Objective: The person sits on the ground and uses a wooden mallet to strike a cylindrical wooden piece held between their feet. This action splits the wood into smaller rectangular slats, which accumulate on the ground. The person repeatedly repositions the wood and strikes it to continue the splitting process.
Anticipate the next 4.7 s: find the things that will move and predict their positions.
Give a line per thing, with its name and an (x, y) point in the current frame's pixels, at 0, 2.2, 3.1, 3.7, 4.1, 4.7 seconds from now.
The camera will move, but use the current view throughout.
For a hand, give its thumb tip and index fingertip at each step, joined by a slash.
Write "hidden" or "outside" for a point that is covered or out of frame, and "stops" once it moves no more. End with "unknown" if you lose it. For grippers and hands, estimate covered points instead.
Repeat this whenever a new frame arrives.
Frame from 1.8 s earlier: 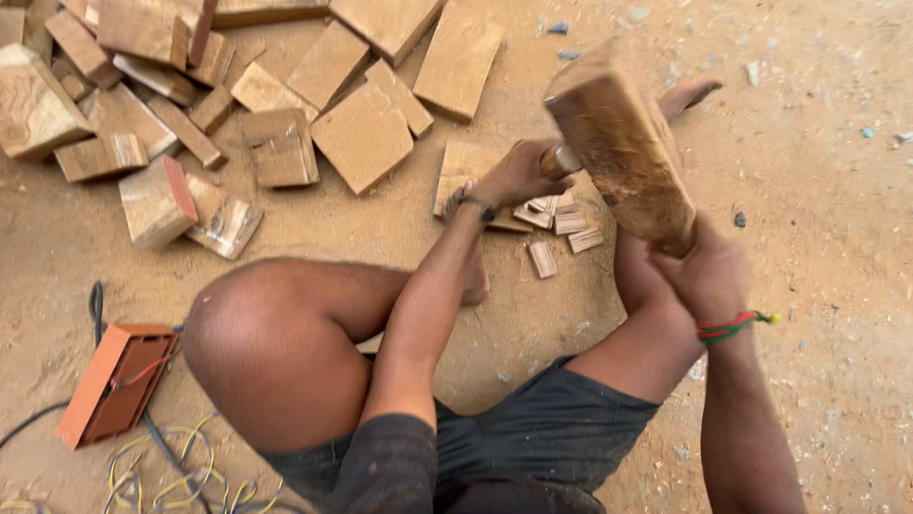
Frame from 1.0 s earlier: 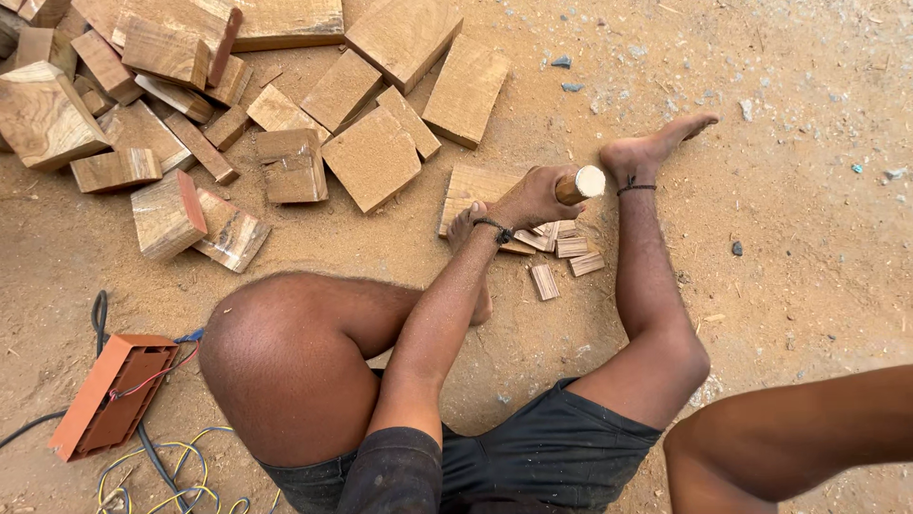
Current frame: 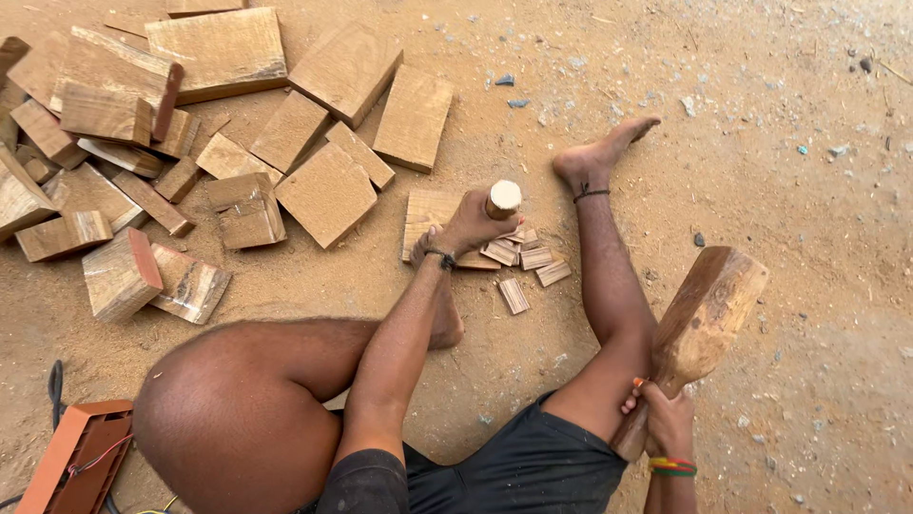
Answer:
wooden mallet: (699, 331) (798, 273) (634, 234) (573, 220) (777, 265) (593, 267)
wooden-handled chisel: (498, 206) (506, 205) (502, 207) (496, 212) (502, 210) (499, 227)
right hand: (639, 380)/(638, 381) (789, 286)/(837, 264) unknown

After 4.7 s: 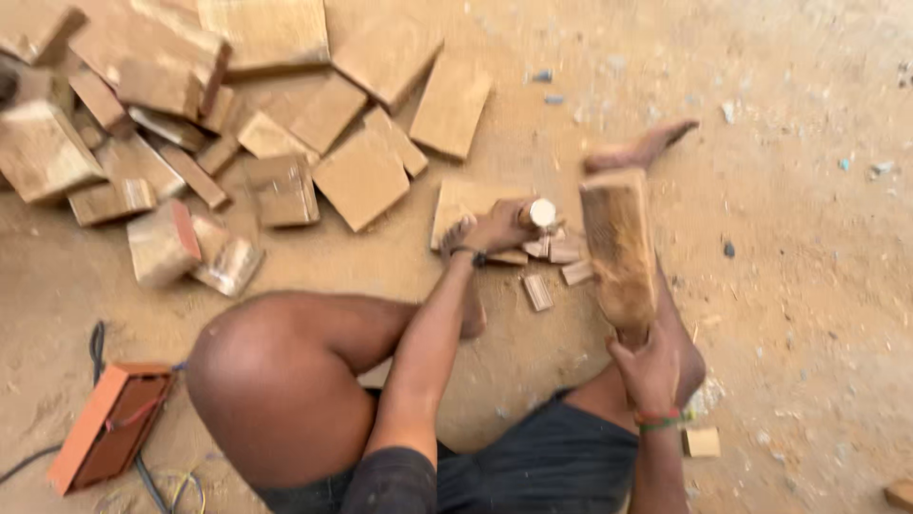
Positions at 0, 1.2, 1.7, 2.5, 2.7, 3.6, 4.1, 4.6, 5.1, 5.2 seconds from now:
wooden mallet: (622, 264) (725, 324) (728, 323) (726, 317) (726, 322) (651, 253) (606, 211) (864, 313) (574, 243) (579, 262)
wooden-handled chisel: (528, 218) (544, 206) (540, 198) (546, 211) (523, 192) (538, 195) (522, 189) (533, 198) (517, 196) (514, 196)
left hand: (544, 226)/(542, 197) (563, 222)/(561, 198) (560, 215)/(558, 188) (560, 229)/(561, 198) (550, 213)/(545, 182) (555, 218)/(557, 183) (550, 218)/(550, 181) (553, 218)/(550, 188) (540, 237)/(538, 208) (542, 241)/(540, 214)
right hand: (608, 329)/(637, 305) (667, 366)/(667, 368) stops

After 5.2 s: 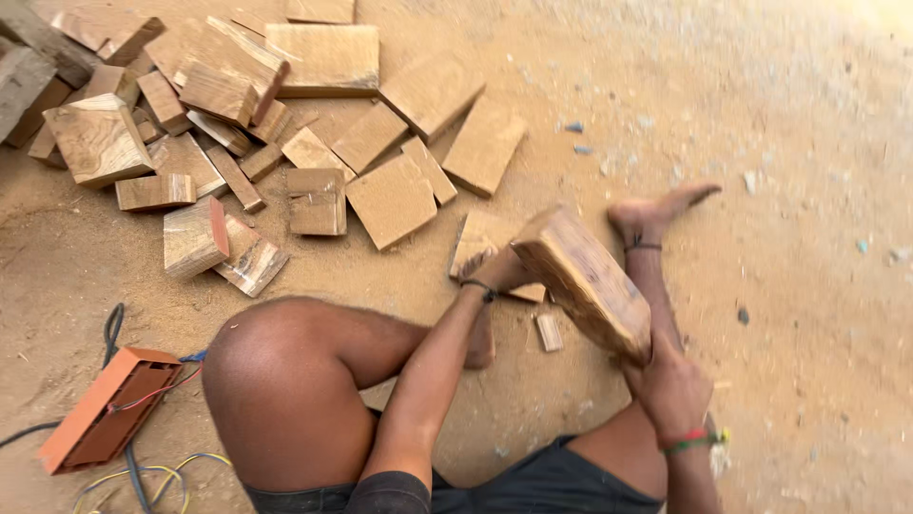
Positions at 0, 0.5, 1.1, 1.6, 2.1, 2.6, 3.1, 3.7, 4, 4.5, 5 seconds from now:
wooden mallet: (592, 290) (724, 350) (719, 363) (723, 361) (723, 354) (825, 320) (819, 316) (800, 244) (869, 307) (596, 235) (655, 226)
wooden-handled chisel: (529, 222) (515, 220) (534, 219) (549, 239) (526, 212) (544, 221) (549, 222) (538, 219) (545, 223) (537, 229) (532, 233)
left hand: (555, 267)/(554, 240) (545, 234)/(535, 215) (562, 233)/(556, 208) (566, 261)/(567, 232) (556, 232)/(545, 212) (566, 242)/(561, 218) (568, 243)/(564, 214) (561, 240)/(558, 214) (567, 245)/(562, 217) (559, 258)/(553, 232) (553, 251)/(549, 229)
right hand: (619, 350)/(645, 318) (660, 411)/(666, 411) (669, 412)/(667, 417) (673, 407)/(670, 411) (672, 404)/(672, 409) (718, 366)/(728, 365) (885, 311)/(899, 312) (687, 307)/(705, 306) outside/(904, 319) (618, 314)/(646, 289) (632, 298)/(662, 284)

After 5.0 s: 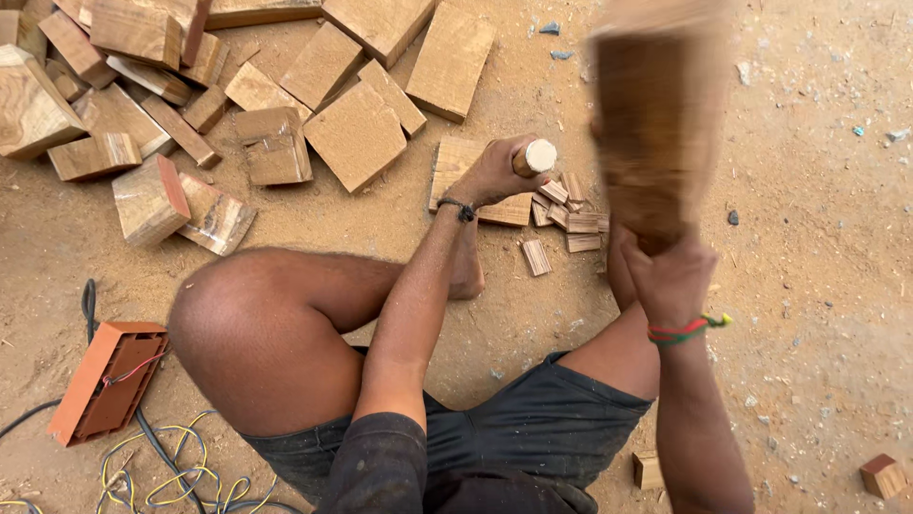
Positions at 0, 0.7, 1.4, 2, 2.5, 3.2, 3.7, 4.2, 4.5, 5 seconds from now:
wooden mallet: (656, 150) (661, 277) (685, 306) (695, 299) (699, 297) (700, 295) (705, 288) (701, 289) stops
wooden-handled chisel: (525, 164) (511, 156) (426, 163) (421, 165) (431, 159) (543, 116) (528, 136) (541, 141) (551, 142) (539, 142)
left hand: (547, 182)/(543, 159) (537, 172)/(529, 150) (481, 194)/(481, 169) (475, 174)/(474, 168) (483, 176)/(476, 165) (573, 137)/(568, 93) (555, 144)/(547, 118) (566, 152)/(560, 124) (570, 166)/(568, 136) (562, 156)/(555, 124)
right hand: (627, 229)/(659, 213) (620, 346)/(623, 347) (643, 365)/(640, 367) (647, 354)/(647, 357) (649, 351)/(651, 352) (650, 348)/(651, 351) (654, 342)/(652, 348) stops

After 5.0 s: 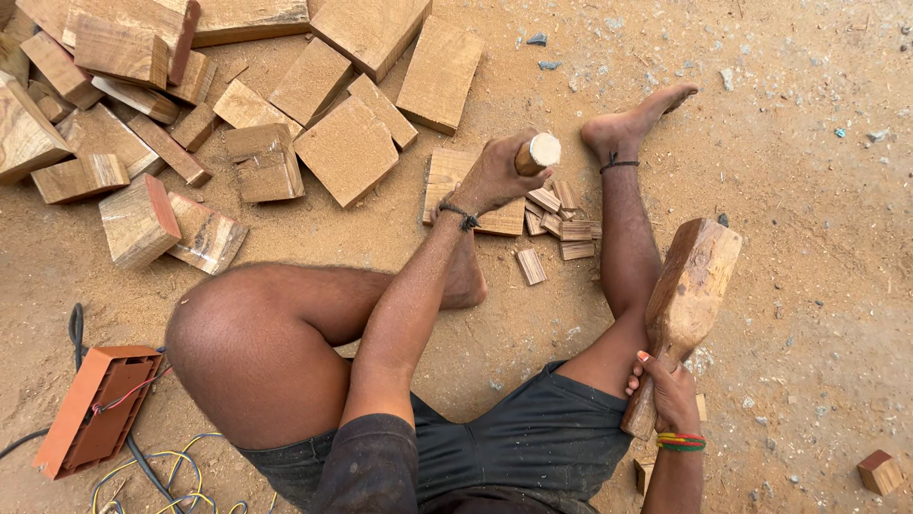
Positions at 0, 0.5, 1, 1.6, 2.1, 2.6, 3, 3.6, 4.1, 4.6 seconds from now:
wooden mallet: (688, 303) (792, 281) (829, 222) (743, 202) (829, 263) (596, 177) (804, 253) (616, 182) (778, 133) (610, 251)
wooden-handled chisel: (529, 160) (529, 155) (531, 157) (523, 158) (538, 157) (508, 149) (526, 164) (522, 164) (513, 167) (501, 178)
left hand: (552, 174)/(545, 143) (551, 170)/(544, 142) (550, 175)/(546, 145) (552, 185)/(544, 144) (560, 182)/(554, 147) (533, 167)/(524, 149) (549, 183)/(545, 149) (544, 181)/(538, 149) (539, 187)/(530, 149) (526, 193)/(517, 162)
right hand: (643, 355)/(642, 362) (684, 325)/(694, 323) (912, 256)/outside (642, 276)/(656, 275) outside/(892, 253) (594, 262)/(627, 245) (847, 210)/(888, 217) (594, 268)/(619, 255) (657, 227)/(677, 214) (584, 321)/(589, 314)

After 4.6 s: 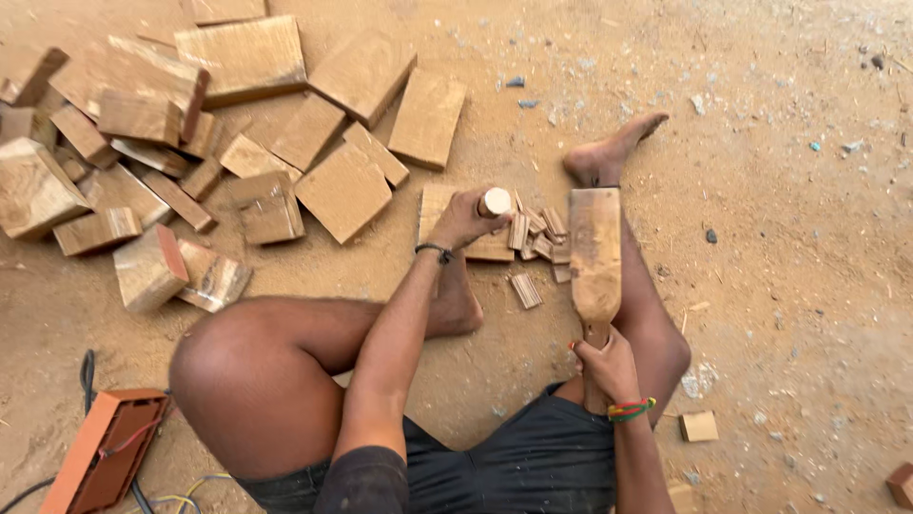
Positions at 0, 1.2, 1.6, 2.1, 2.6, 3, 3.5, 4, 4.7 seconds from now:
wooden mallet: (595, 271) (509, 307) (509, 307) (509, 307) (509, 307) (513, 309) (513, 317) (526, 314) (752, 282)
wooden-handled chisel: (488, 207) (499, 175) (483, 158) (475, 148) (503, 167) (508, 173) (496, 167) (498, 170) (502, 185)
left hand: (512, 219)/(502, 191) (529, 177)/(512, 162) (516, 152)/(492, 141) (508, 139)/(486, 130) (534, 169)/(520, 150) (531, 181)/(522, 158) (523, 181)/(514, 157) (521, 181)/(514, 156) (523, 200)/(516, 168)
right hand: (575, 340)/(580, 334) (521, 247)/(530, 228) (462, 241)/(464, 224) (470, 227)/(475, 223) (557, 262)/(556, 250) (537, 348)/(549, 329) (527, 358)/(546, 340) (542, 360)/(547, 345) (654, 345)/(673, 317)

